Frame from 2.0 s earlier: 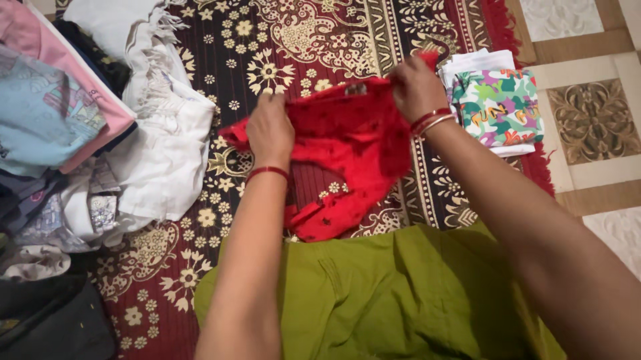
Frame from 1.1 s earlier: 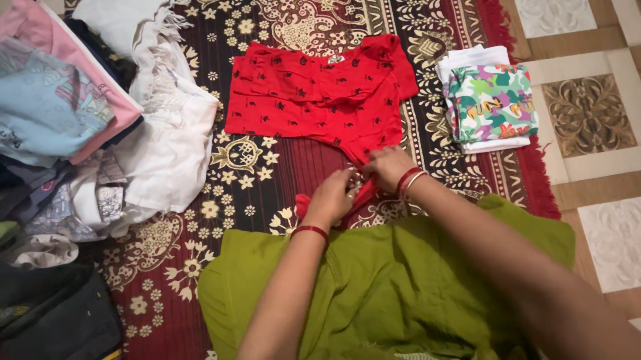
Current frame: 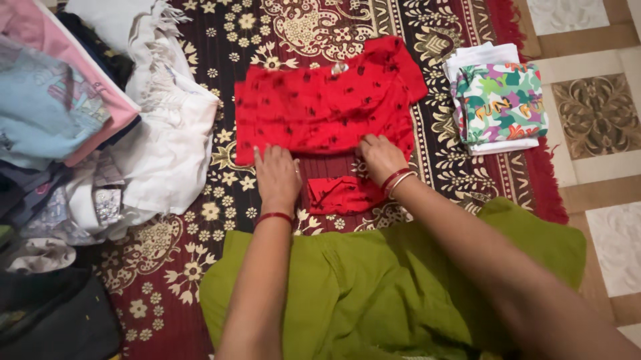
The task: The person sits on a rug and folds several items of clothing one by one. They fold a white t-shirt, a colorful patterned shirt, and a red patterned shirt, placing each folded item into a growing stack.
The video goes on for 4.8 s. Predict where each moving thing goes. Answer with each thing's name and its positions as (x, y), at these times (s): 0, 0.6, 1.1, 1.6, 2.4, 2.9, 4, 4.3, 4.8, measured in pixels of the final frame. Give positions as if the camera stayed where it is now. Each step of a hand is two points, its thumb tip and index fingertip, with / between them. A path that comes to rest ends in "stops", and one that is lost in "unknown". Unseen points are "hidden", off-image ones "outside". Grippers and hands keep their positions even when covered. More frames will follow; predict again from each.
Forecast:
red patterned long-sleeve shirt: (325, 112) (329, 162) (334, 159) (338, 152) (340, 150) (342, 129) (324, 142) (325, 136) (328, 137)
left hand: (298, 162)/(284, 154) (300, 160)/(289, 160) (276, 120)/(282, 109) (306, 127)/(294, 115) (310, 127)/(304, 115) (325, 86)/(305, 33) (344, 212)/(338, 193) (332, 218)/(316, 191) (323, 224)/(314, 209)
right hand: (369, 157)/(363, 152) (367, 162)/(367, 162) (393, 93)/(386, 87) (384, 104)/(385, 90) (376, 106)/(373, 97) (367, 76)/(364, 37) (374, 210)/(370, 200) (415, 154)/(412, 146) (421, 180)/(431, 151)

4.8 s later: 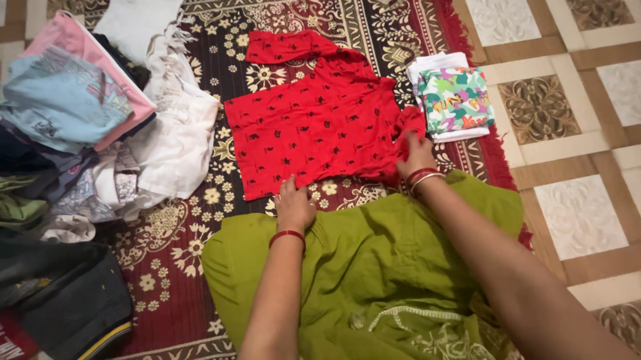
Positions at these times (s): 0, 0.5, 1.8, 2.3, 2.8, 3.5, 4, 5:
red patterned long-sleeve shirt: (316, 125) (318, 127) (316, 106) (319, 130) (308, 137) (306, 130) (311, 132) (318, 135)
left hand: (314, 202)/(306, 189) (300, 205)/(292, 191) (271, 157)/(273, 147) (269, 179)/(270, 174) (253, 171)/(247, 151) (235, 164)/(227, 153) (340, 162)/(337, 141) (363, 171)/(343, 142)
right hand: (397, 160)/(405, 135) (400, 176)/(397, 171) (374, 134)/(370, 127) (372, 162)/(372, 157) (343, 147)/(337, 141) (341, 127)/(335, 117) (380, 140)/(383, 136) (387, 142)/(383, 142)

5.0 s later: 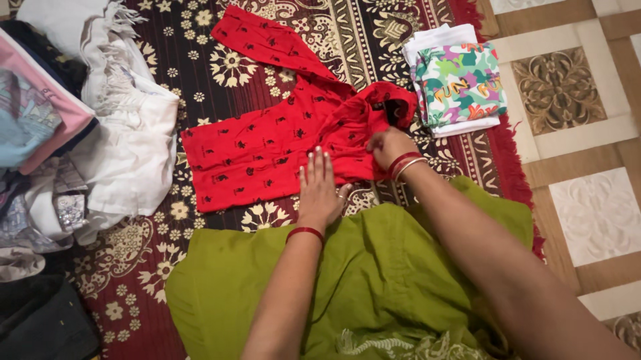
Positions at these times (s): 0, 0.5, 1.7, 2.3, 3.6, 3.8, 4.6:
left hand: (350, 184)/(326, 151) (370, 172)/(363, 143) (266, 143)/(293, 142) (242, 154)/(242, 139) (309, 147)/(302, 132) (314, 139)/(314, 125) (269, 148)/(257, 145)
right hand: (377, 147)/(373, 146) (392, 116)/(405, 96) (323, 188)/(308, 161) (362, 162)/(360, 142) (345, 155)/(335, 143) (346, 157)/(329, 140) (348, 157)/(340, 149)

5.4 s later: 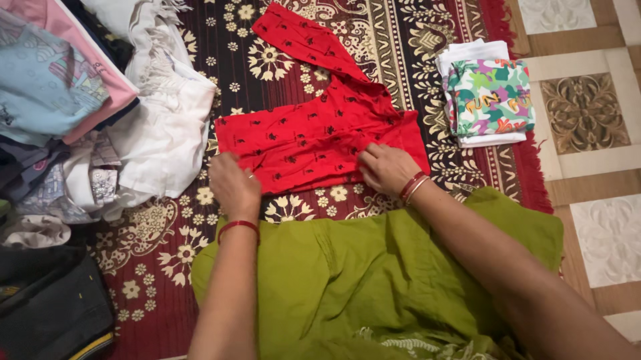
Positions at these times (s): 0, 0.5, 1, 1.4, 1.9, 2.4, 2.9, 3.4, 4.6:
red patterned long-sleeve shirt: (320, 140) (321, 137) (325, 132) (323, 134) (334, 139) (332, 162) (330, 156) (330, 159) (319, 152)
left hand: (249, 170)/(237, 160) (325, 159)/(325, 148) (319, 105)/(316, 85) (316, 102)/(312, 88) (277, 123)/(282, 110) (279, 176)/(286, 165) (332, 151)/(329, 143) (319, 148)/(314, 138) (248, 137)/(230, 120)
right hand: (361, 169)/(361, 157) (359, 157)/(353, 140) (339, 92)/(335, 67) (339, 74)/(339, 58) (397, 84)/(393, 65) (397, 191)/(384, 183) (405, 115)/(410, 118) (407, 127)/(397, 116) (309, 126)/(309, 121)

